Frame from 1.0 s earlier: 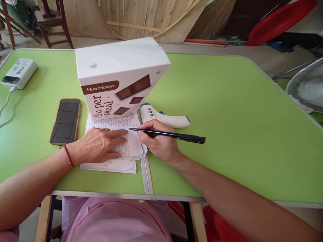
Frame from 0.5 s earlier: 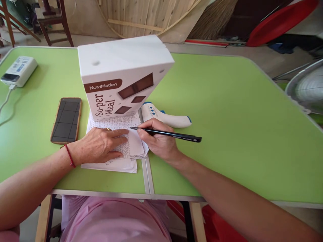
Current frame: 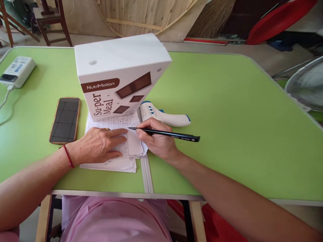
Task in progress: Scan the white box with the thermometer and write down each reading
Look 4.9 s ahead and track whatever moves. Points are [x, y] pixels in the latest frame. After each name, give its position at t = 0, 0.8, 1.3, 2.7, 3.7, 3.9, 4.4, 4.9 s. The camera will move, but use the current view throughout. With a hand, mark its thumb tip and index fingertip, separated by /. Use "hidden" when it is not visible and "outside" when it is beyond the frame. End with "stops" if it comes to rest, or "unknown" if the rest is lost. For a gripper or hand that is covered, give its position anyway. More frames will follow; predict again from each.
black pen: [165, 133] [166, 133] [167, 133] [171, 132] [182, 135] [189, 137] [129, 141] [125, 146]
left hand: [119, 153]/[124, 140] [120, 153]/[124, 140] [119, 152]/[124, 140] [120, 152]/[124, 140] [119, 156]/[123, 140] [120, 154]/[122, 138] [97, 115]/[94, 123] unknown
right hand: [138, 129]/[140, 132] [140, 129]/[141, 132] [140, 129]/[141, 132] [143, 128]/[143, 131] [147, 126]/[147, 127] [153, 127]/[149, 127] [140, 139]/[136, 134] [148, 131]/[143, 124]

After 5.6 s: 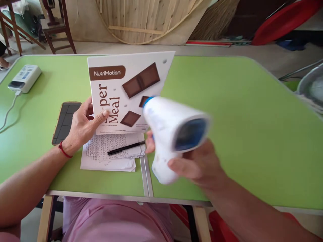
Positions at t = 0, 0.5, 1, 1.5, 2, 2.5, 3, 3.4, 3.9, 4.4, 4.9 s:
white NutriMotion Super Meal box: [127, 91] [124, 89] [126, 90] [126, 90] [125, 90] [125, 90] [121, 81] [124, 81] stops
black pen: [128, 147] [128, 147] [128, 147] [128, 147] [128, 147] [128, 147] [128, 147] [128, 147] [134, 143] [172, 128] [162, 133]
white and blue infrared thermometer: [172, 134] [142, 138] [143, 140] [142, 139] [140, 139] [142, 139] [168, 114] [161, 116] [166, 118] stops
left hand: [111, 112]/[107, 105] [113, 117]/[107, 110] [115, 119]/[108, 110] [116, 120]/[108, 110] [115, 120]/[107, 109] [112, 117]/[108, 107] [107, 115]/[100, 97] [106, 113]/[91, 99] [115, 136]/[117, 133] [122, 156]/[124, 139] [122, 156]/[125, 140]
right hand: [158, 155]/[157, 145] [133, 150]/[137, 150] [134, 149]/[138, 150] [136, 149]/[137, 150] [136, 150]/[136, 149] [135, 151]/[139, 149] [165, 124]/[164, 110] [161, 124]/[158, 115] [148, 142]/[147, 144] [139, 130]/[140, 128] [137, 129]/[137, 130]

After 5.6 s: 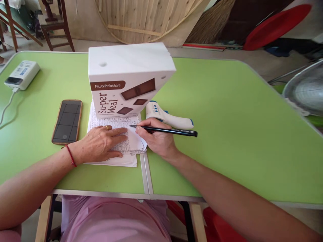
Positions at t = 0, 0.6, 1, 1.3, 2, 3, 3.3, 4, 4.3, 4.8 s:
black pen: [164, 130] [165, 131] [165, 131] [165, 131] [166, 131] [166, 130] [178, 134] [133, 140] [133, 145] [131, 142]
left hand: [122, 154]/[125, 139] [121, 154]/[125, 138] [121, 154]/[125, 138] [121, 154]/[125, 138] [121, 154]/[124, 138] [121, 154]/[124, 138] [122, 153]/[123, 139] [111, 117]/[97, 86] [114, 117]/[101, 90] [110, 112]/[95, 92]
right hand: [138, 127]/[138, 129] [138, 128]/[138, 130] [139, 127]/[139, 130] [139, 128]/[139, 130] [140, 128]/[141, 130] [140, 127]/[140, 129] [148, 126]/[146, 125] [145, 138]/[141, 139] [142, 141]/[140, 141] [162, 125]/[160, 115]

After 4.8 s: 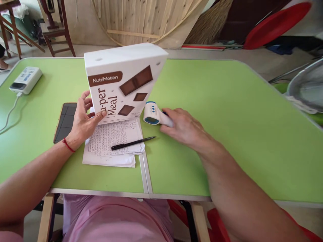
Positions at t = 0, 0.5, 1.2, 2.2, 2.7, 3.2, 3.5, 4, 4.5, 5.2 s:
white NutriMotion Super Meal box: [123, 82] [127, 88] [126, 87] stops
black pen: [133, 143] [133, 143] [133, 143] [133, 143] [133, 143] [133, 143] [133, 143] [146, 124] [165, 129] [159, 131]
white and blue infrared thermometer: [159, 116] [166, 126] [143, 133] [141, 134] [170, 109] [159, 116] [164, 116] stops
left hand: [109, 114]/[94, 95] [110, 111]/[104, 102] [116, 119]/[110, 105] [115, 119]/[109, 104] [110, 118]/[98, 95] [106, 116]/[103, 104] [106, 114]/[89, 98] [117, 144]/[118, 134] [123, 149]/[125, 139] [122, 150]/[125, 139]
right hand: [161, 125]/[159, 116] [156, 143]/[155, 132] [135, 145]/[139, 145] [134, 146]/[138, 142] [163, 124]/[163, 111] [162, 123]/[156, 113] [153, 130]/[146, 127] [156, 132]/[154, 131] [139, 128]/[141, 130] [136, 128]/[139, 132]

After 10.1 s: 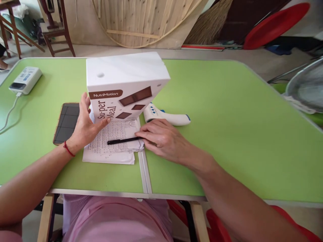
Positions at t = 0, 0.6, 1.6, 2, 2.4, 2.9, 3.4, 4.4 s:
white NutriMotion Super Meal box: hidden [123, 84] [125, 87] [125, 87] [125, 87] [125, 87] [128, 90] [123, 87]
white and blue infrared thermometer: [164, 116] [157, 116] [138, 133] [138, 134] [138, 134] [139, 134] [157, 121] [158, 115]
right hand: [143, 137]/[133, 136] [156, 124]/[157, 115] [131, 146]/[134, 143] [130, 146]/[134, 144] [130, 145]/[134, 143] [130, 145]/[135, 144] [145, 136]/[146, 132] [160, 120]/[153, 112]

